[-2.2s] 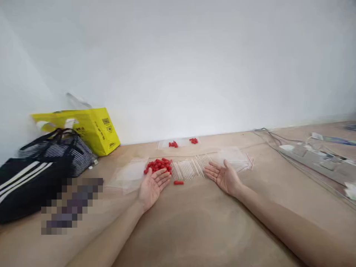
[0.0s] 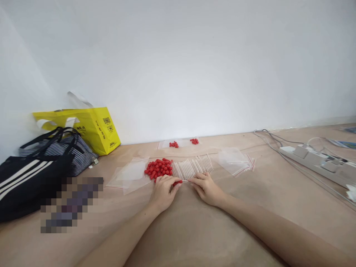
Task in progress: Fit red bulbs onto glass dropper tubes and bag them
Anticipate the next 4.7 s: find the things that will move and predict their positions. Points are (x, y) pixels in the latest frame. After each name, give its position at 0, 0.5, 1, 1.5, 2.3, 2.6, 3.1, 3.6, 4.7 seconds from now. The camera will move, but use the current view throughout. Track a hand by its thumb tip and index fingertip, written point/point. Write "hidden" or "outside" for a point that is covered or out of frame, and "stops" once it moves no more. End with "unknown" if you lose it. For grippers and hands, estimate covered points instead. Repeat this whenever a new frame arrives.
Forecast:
red rubber bulb: (178, 182) (179, 186) (182, 190) (183, 189) (184, 174) (215, 152) (214, 156) hidden (213, 156)
glass dropper tube: (187, 180) (188, 185) (189, 189) (190, 189) (194, 176) (221, 159) hidden hidden (219, 163)
red rubber bulb: hidden hidden hidden hidden hidden hidden hidden (173, 179) (181, 183)
glass dropper tube: hidden hidden hidden hidden hidden hidden hidden (210, 156) (192, 181)
left hand: (180, 184)/(182, 182) (183, 186)/(183, 189) (185, 190)/(185, 193) (185, 190)/(185, 194) (179, 186)/(179, 174) (168, 179)/(167, 173) (169, 177)/(166, 177) (169, 181)/(169, 182) (183, 185)/(184, 185)
right hand: (193, 184)/(186, 181) (195, 187)/(188, 189) (194, 189)/(188, 192) (191, 189)/(188, 192) (200, 177)/(199, 179) (222, 159)/(222, 164) (212, 159)/(215, 161) (210, 157)/(211, 158) (199, 184)/(196, 185)

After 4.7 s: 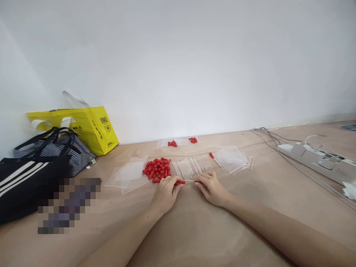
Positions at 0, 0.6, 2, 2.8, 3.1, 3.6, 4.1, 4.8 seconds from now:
red rubber bulb: (180, 182) (180, 186) (181, 187) (182, 188) (182, 188) (215, 155) stops
glass dropper tube: (190, 181) (190, 185) (189, 185) (189, 187) (189, 186) (221, 159) (220, 161) (220, 162)
left hand: (182, 185)/(182, 185) (183, 186)/(184, 189) (184, 189)/(185, 184) (186, 187)/(187, 189) (185, 186)/(187, 188) (169, 179)/(167, 170) (165, 175)/(164, 175) (182, 191)/(185, 185)
right hand: (197, 183)/(194, 185) (197, 187)/(192, 188) (194, 187)/(192, 188) (197, 187)/(191, 190) (193, 186)/(190, 189) (221, 159)/(220, 159) (217, 160)/(217, 161) (210, 160)/(211, 161)

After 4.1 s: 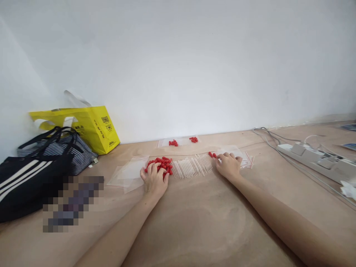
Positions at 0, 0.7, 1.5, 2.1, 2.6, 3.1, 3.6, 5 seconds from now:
glass dropper tube: hidden (209, 160) (190, 179) (189, 181) (188, 182) (190, 185) (192, 184) (192, 181)
left hand: (167, 173)/(166, 174) (183, 189)/(187, 183) (180, 183)/(183, 183) (179, 183)/(184, 183) (181, 182)/(185, 184) (185, 186)/(187, 190) (184, 185)/(188, 181) (185, 188)/(184, 180)
right hand: (218, 159)/(218, 160) (210, 160)/(211, 160) (200, 183)/(192, 182) (200, 184)/(191, 183) (197, 187)/(190, 187) (201, 186)/(193, 186) (197, 184)/(195, 186) (199, 180)/(198, 183)

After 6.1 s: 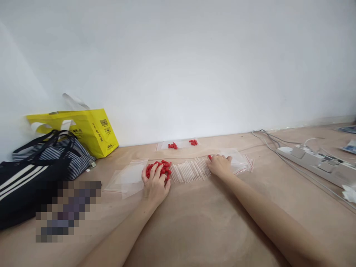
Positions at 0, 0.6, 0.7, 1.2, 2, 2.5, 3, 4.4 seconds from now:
red rubber bulb: hidden (187, 193) (188, 192) (187, 185) (187, 189) (190, 191) (188, 188) (219, 158)
glass dropper tube: hidden (207, 166) (201, 174) (194, 182) (191, 188) (191, 191) (192, 187) (224, 163)
left hand: (169, 178)/(167, 180) (187, 199)/(186, 191) (191, 199)/(189, 187) (184, 186)/(186, 187) (184, 188)/(186, 191) (187, 191)/(188, 195) (187, 190)/(188, 190) (174, 184)/(172, 171)
right hand: (209, 160)/(213, 163) (208, 165)/(209, 166) (207, 174)/(206, 176) (204, 184)/(197, 184) (204, 190)/(191, 188) (203, 191)/(194, 193) (197, 189)/(190, 189) (223, 163)/(225, 160)

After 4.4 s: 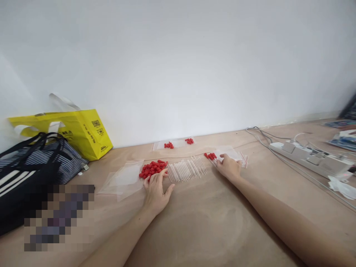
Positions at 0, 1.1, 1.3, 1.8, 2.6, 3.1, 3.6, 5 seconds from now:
red rubber bulb: hidden (161, 180) (172, 183) (180, 191) (180, 187) (181, 186) (182, 187) (178, 191)
glass dropper tube: hidden (201, 162) (198, 157) (191, 192) (190, 186) (189, 186) (189, 188) (185, 190)
left hand: (171, 185)/(168, 171) (162, 178)/(161, 179) (171, 183)/(171, 185) (182, 193)/(184, 189) (180, 187)/(182, 185) (180, 187)/(185, 184) (181, 187)/(186, 187) (181, 191)/(182, 191)
right hand: (219, 161)/(221, 158) (204, 163)/(205, 165) (202, 160)/(203, 163) (197, 192)/(199, 192) (195, 186)/(197, 188) (194, 187)/(194, 191) (194, 190)/(194, 193) (189, 193)/(189, 193)

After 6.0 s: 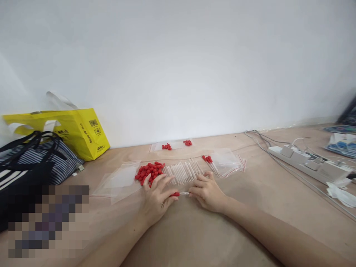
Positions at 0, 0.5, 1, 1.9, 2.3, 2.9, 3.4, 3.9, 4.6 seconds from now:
red rubber bulb: (176, 194) (205, 161) (201, 160) stops
glass dropper tube: (185, 194) (209, 167) (208, 168) (206, 170) stops
red rubber bulb: hidden hidden (154, 186) (173, 200) (176, 197) (175, 193) (176, 197) stops
glass dropper tube: hidden hidden hidden (189, 191) (188, 192) (185, 192) (184, 197) stops
left hand: (178, 196)/(178, 191) (160, 183)/(159, 176) (154, 187)/(156, 185) (170, 200)/(173, 198) (175, 197)/(178, 197) (175, 194)/(178, 194) (178, 196)/(180, 200) (180, 198)/(180, 203) (180, 199)/(180, 200)
right hand: (192, 192)/(192, 195) (209, 168)/(209, 166) (202, 166)/(202, 168) (195, 193)/(198, 192) (192, 191)/(195, 192) (190, 194)/(189, 197) (190, 197)/(189, 200) (189, 197)/(188, 201) (185, 196)/(185, 199)

